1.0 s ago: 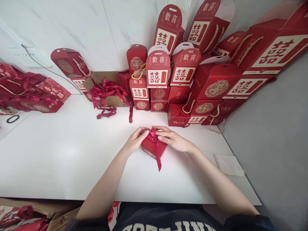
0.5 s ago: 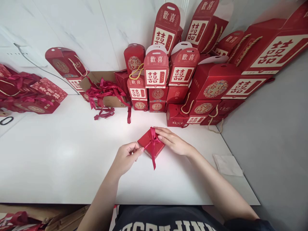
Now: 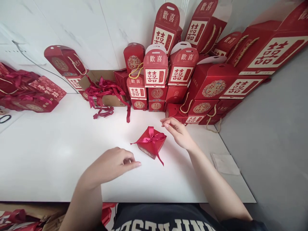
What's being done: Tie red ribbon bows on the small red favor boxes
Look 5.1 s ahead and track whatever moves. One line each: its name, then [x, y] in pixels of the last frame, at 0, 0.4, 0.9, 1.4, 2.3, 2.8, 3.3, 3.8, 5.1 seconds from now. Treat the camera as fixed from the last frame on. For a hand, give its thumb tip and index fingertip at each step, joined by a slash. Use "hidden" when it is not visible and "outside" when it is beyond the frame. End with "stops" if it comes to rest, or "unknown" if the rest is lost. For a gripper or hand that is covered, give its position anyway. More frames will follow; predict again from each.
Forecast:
small red favor box with ribbon bow: [152, 142] [151, 143] [152, 149] [153, 148] [151, 142] [150, 142] [150, 143] hidden [17, 115]
left hand: [140, 162]/[133, 169] [149, 133]/[153, 124] [147, 147]/[144, 143] [148, 150]/[140, 150] [146, 148]/[138, 140] [143, 150]/[140, 159] [142, 152]/[136, 159] unknown
right hand: [165, 125]/[163, 129] [163, 134]/[164, 137] [162, 147]/[163, 142] [163, 140]/[161, 138] [160, 137]/[162, 135] [160, 140]/[161, 136] [160, 138]/[165, 136] [167, 132]/[167, 136] [161, 145]/[163, 148]

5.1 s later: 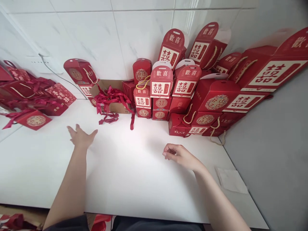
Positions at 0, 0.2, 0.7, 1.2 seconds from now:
small red favor box with red cord handle: [178, 125] [178, 125] [171, 127] [161, 136]
left hand: [105, 127]/[102, 122] [123, 125]/[116, 117] [153, 128]/[152, 119] [156, 138]/[157, 129]
right hand: [164, 154]/[166, 157] [172, 140]/[172, 137] [188, 129]/[188, 131] [172, 138]/[172, 137]

